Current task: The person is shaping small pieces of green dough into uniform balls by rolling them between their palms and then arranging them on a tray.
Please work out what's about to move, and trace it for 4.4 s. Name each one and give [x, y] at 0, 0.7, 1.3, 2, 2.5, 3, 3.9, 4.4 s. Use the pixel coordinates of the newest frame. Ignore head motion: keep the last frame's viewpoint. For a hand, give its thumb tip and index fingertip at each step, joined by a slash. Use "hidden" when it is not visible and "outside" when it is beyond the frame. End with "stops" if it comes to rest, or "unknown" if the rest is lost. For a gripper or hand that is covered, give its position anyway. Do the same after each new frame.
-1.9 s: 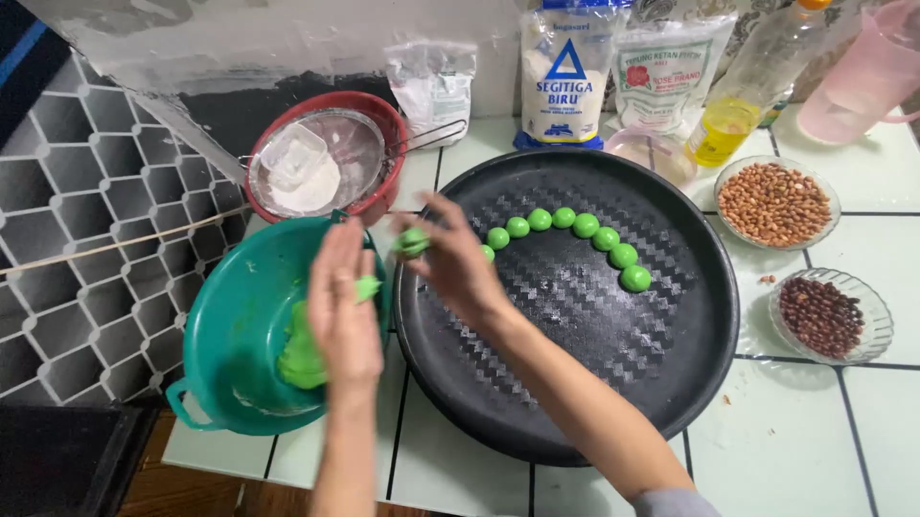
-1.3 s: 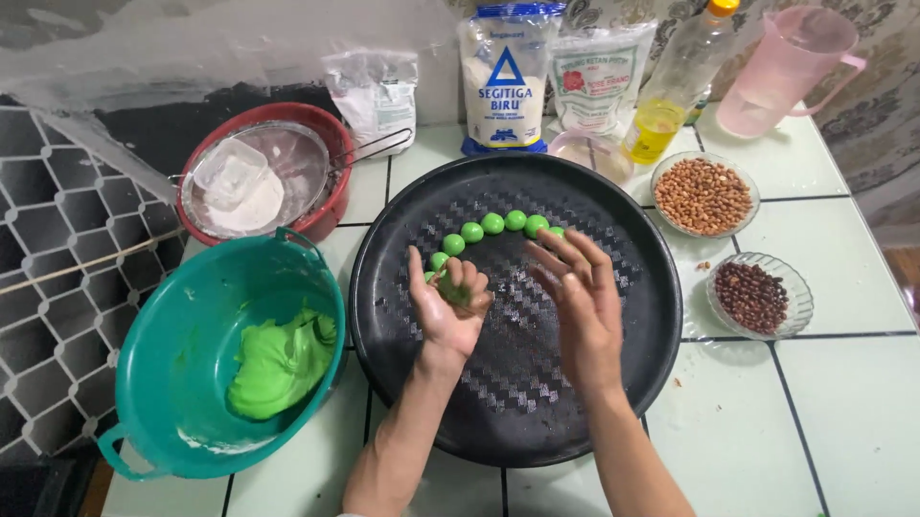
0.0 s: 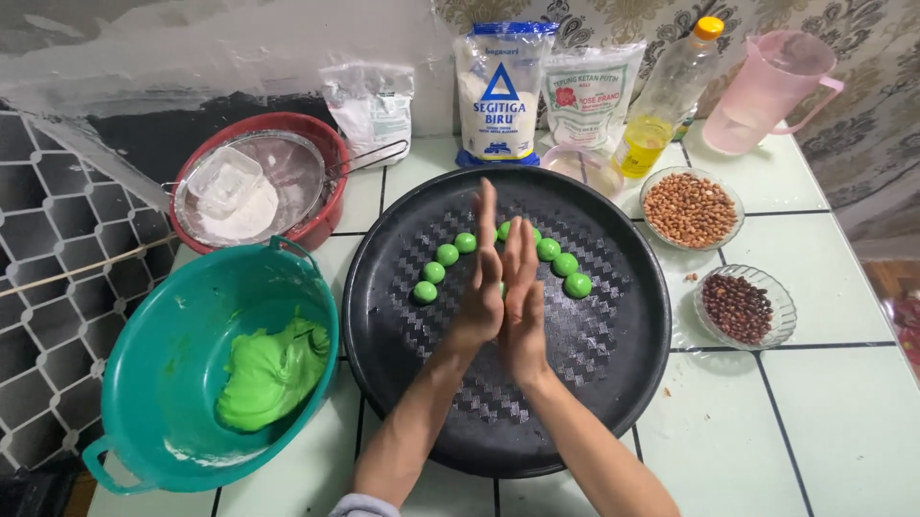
small piece of green dough: [503, 290] [518, 279] [484, 264] [456, 257] [483, 254] [492, 302] [465, 300] [479, 280]
left hand: [482, 254]/[483, 183] [509, 287]/[521, 223] [453, 247]/[501, 241] [441, 247]/[439, 204] [406, 282]/[479, 210] [442, 295]/[495, 263] [429, 262]/[435, 183] [468, 263]/[488, 270]
right hand: [544, 286]/[526, 240] [584, 240]/[564, 162] [540, 233]/[534, 214] [476, 284]/[466, 245] [480, 297]/[507, 226] [549, 270]/[544, 215] [480, 349]/[477, 260] [512, 275]/[520, 230]

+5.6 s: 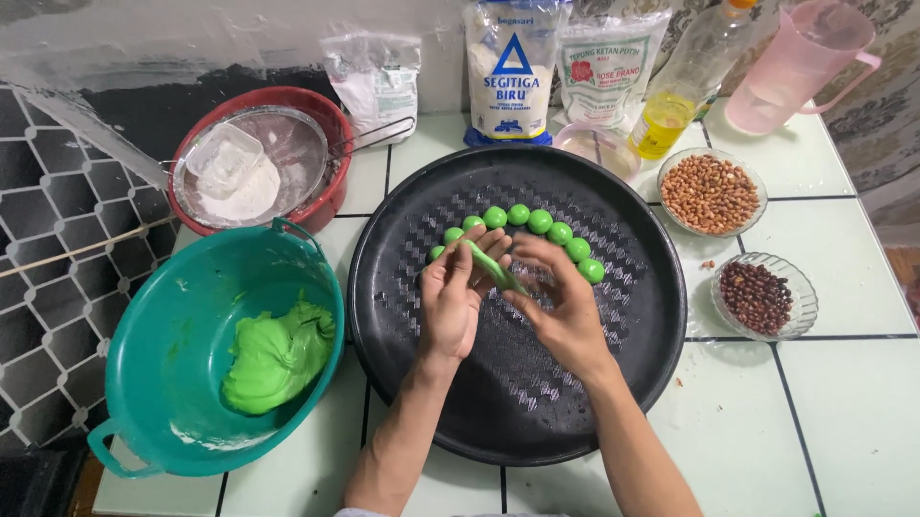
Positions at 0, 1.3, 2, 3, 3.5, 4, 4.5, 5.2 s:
small piece of green dough: [494, 269] [520, 260] [508, 279] [506, 301] [519, 306] [493, 304] [506, 316] [504, 292]
left hand: [462, 242]/[483, 222] [517, 272]/[499, 233] [520, 295]/[510, 257] [513, 315]/[512, 282] [504, 308]/[509, 292] [483, 306]/[490, 279] [509, 319]/[515, 305] [515, 317]/[505, 270]
right hand: [504, 289]/[516, 240] [517, 274]/[553, 227] [521, 291]/[527, 253] [509, 310]/[523, 260] [529, 302]/[540, 271] [490, 332]/[493, 297] [496, 335]/[523, 283] [598, 285]/[531, 264]

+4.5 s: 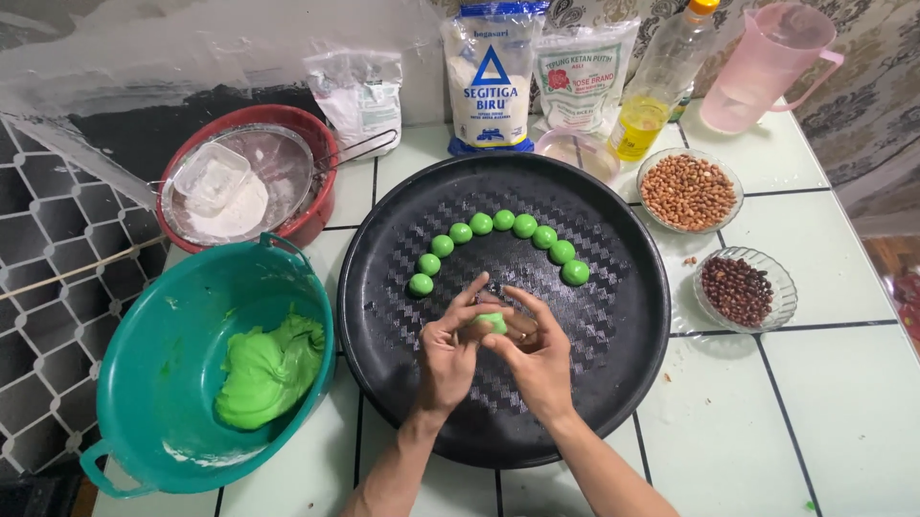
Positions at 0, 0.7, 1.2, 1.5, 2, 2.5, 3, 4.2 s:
small piece of green dough: [492, 322] [489, 298] [478, 302] [483, 312] [492, 303] [470, 294] [488, 305] hidden
left hand: [494, 324]/[500, 310] [501, 321]/[489, 276] [469, 298]/[479, 282] [470, 311]/[490, 292] [499, 339]/[490, 278] [464, 296]/[467, 265] [431, 307]/[492, 274] [463, 276]/[478, 265]
right hand: [483, 340]/[507, 288] [578, 286]/[514, 269] [479, 321]/[494, 263] [481, 325]/[479, 266] [495, 307]/[509, 262] [489, 342]/[490, 307] [476, 329]/[490, 268] [487, 318]/[478, 278]

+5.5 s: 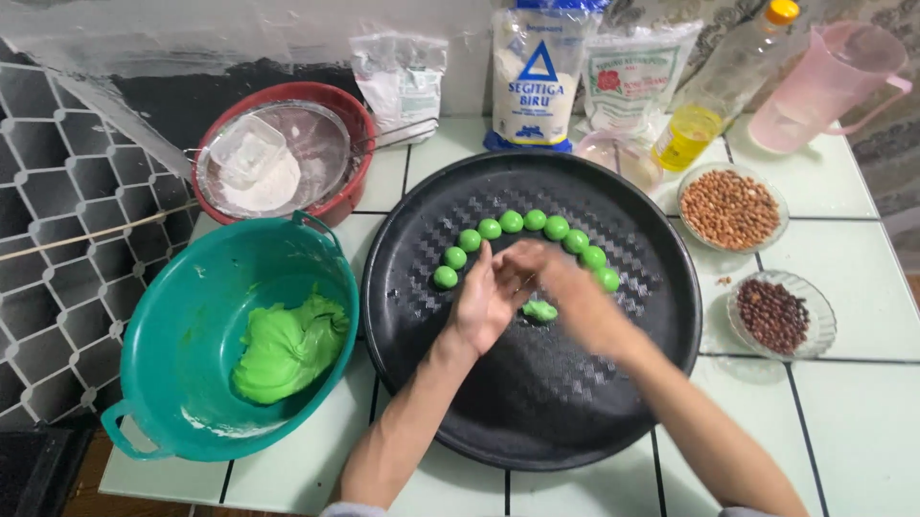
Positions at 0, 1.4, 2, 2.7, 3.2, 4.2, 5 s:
small piece of green dough: [539, 310] [500, 276] [507, 293] [525, 300] [550, 277] [530, 297] [517, 290]
left hand: [487, 242]/[523, 247] [500, 265]/[511, 248] [495, 264]/[514, 263] [542, 365]/[556, 285] [546, 331]/[538, 260] [513, 275]/[519, 263] [506, 278]/[507, 259]
right hand: [535, 259]/[527, 222] [539, 307]/[538, 264] [526, 310]/[530, 276] [542, 348]/[536, 263] [580, 298]/[565, 225] [532, 300]/[562, 249] [528, 310]/[541, 274]

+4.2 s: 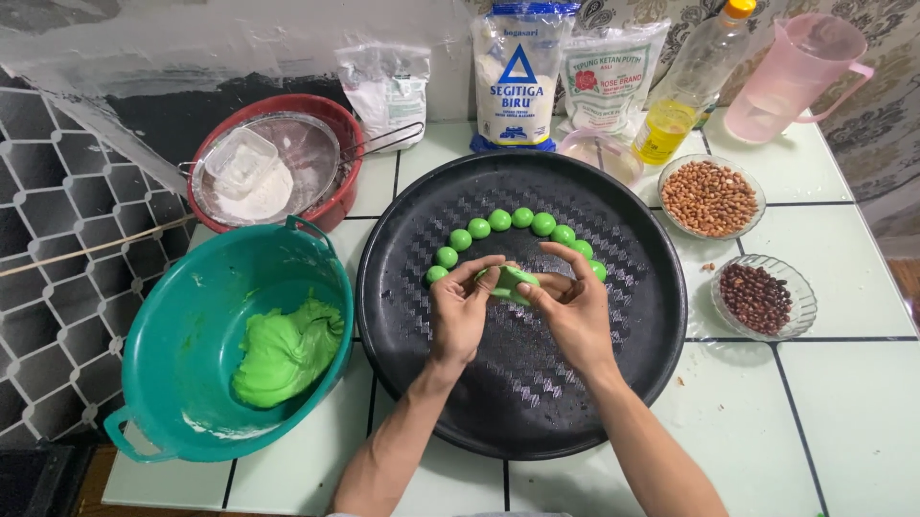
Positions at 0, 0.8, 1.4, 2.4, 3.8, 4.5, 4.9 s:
left hand: [498, 267]/[505, 255] [493, 271]/[494, 254] [500, 278]/[509, 266] [497, 279]/[501, 258] [527, 301]/[523, 270] [505, 278]/[516, 272] [498, 273]/[500, 261]
right hand: [517, 290]/[544, 241] [514, 299]/[524, 263] [502, 307]/[535, 258] [558, 295]/[552, 255] [522, 288]/[534, 259] [514, 294]/[533, 254] [509, 295]/[532, 254]

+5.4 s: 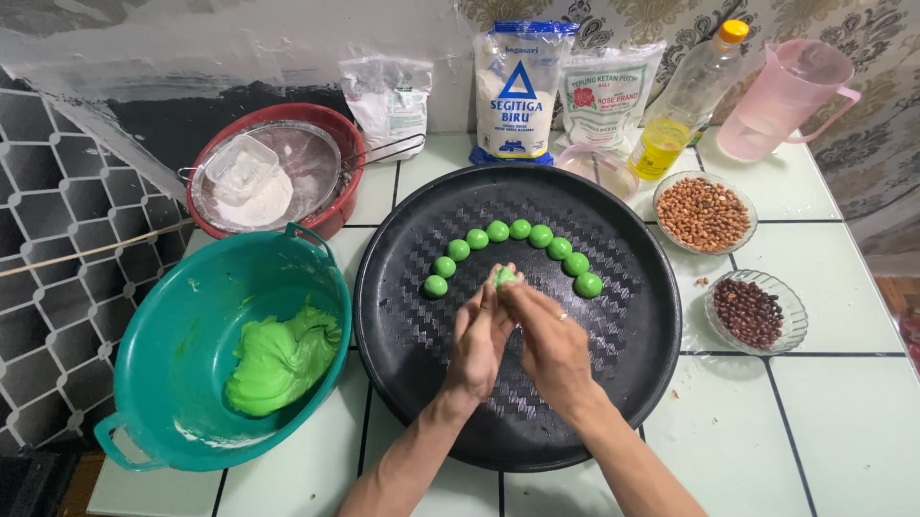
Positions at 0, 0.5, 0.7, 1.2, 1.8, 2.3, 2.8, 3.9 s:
small piece of green dough: [506, 277] [517, 300] [513, 298] [510, 291] [512, 296] [523, 293] [494, 293] [527, 294]
left hand: [489, 283]/[505, 265] [503, 292]/[529, 292] [509, 287]/[515, 278] [485, 279]/[508, 258] [509, 291]/[528, 293] [506, 286]/[518, 277] [490, 282]/[498, 267] [538, 309]/[528, 262]
right hand: [520, 308]/[507, 287] [511, 315]/[552, 265] [511, 314]/[545, 266] [523, 318]/[536, 271] [515, 310]/[538, 262] [532, 293]/[553, 265] [525, 322]/[559, 270] [540, 292]/[559, 263]

